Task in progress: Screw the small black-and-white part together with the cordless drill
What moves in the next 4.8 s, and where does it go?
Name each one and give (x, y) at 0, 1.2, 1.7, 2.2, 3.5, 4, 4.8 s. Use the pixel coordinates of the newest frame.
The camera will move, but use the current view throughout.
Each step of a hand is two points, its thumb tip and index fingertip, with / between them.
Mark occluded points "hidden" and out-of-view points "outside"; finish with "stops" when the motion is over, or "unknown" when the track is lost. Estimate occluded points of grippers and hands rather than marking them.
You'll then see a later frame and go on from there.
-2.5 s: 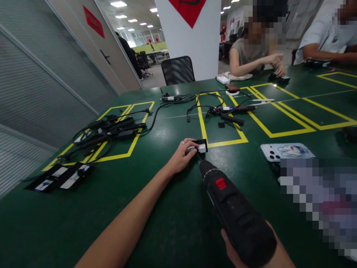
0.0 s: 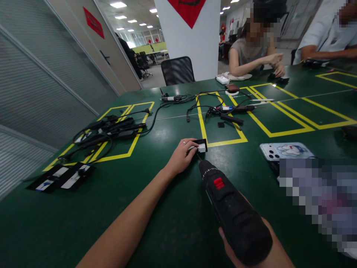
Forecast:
black cordless drill: (234, 211) (236, 208) (236, 206) (237, 205) (237, 206) (238, 204) (245, 198)
right hand: (228, 231)/(228, 181) (228, 225)/(227, 183) (230, 228)/(228, 178) (231, 219)/(228, 180) (230, 223)/(228, 179) (230, 220)/(228, 184) (233, 220)/(230, 203)

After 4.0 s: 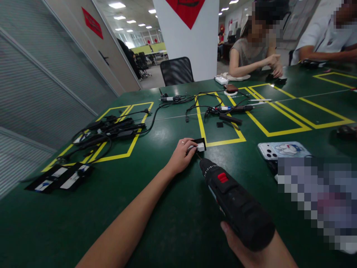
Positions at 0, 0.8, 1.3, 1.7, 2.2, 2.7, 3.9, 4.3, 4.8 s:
black cordless drill: (237, 203) (242, 197) (239, 191) (212, 192) (207, 194) (211, 200) stops
small black holder: (200, 141) (199, 141) (198, 141) (198, 141) (197, 141) (195, 145) (196, 146) (196, 146) (196, 151)
left hand: (195, 149)/(199, 147) (194, 148)/(197, 146) (193, 150)/(197, 146) (195, 152)/(197, 146) (195, 154)/(196, 146) (197, 155)/(199, 148) (197, 157)/(200, 148) (197, 155)/(198, 147) (193, 149)/(195, 144)
right hand: (228, 218)/(226, 183) (231, 218)/(228, 202) (235, 214)/(232, 199) (225, 214)/(218, 184) (217, 193)/(218, 170) (199, 151)/(196, 150) (196, 151)/(198, 148) (201, 150)/(201, 147) (206, 145)/(204, 145)

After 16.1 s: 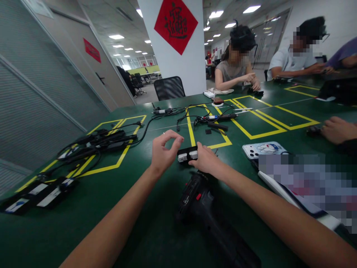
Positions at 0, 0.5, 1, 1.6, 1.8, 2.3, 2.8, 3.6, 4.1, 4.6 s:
black cordless drill: (200, 203) (193, 193) (216, 191) (253, 186) (254, 186) (253, 180) (252, 172) hidden hidden (225, 187)
right hand: (190, 161)/(198, 144) (197, 199)/(200, 171) (211, 235)/(200, 189) (251, 210)/(241, 202) (248, 204)/(238, 193) unknown

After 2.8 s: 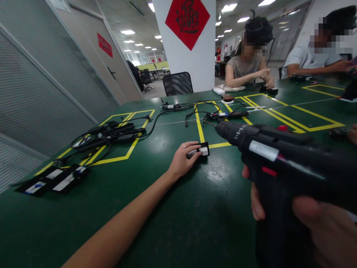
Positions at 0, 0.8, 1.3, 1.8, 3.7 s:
black cordless drill: (287, 171) hidden hidden (248, 187) (249, 190)

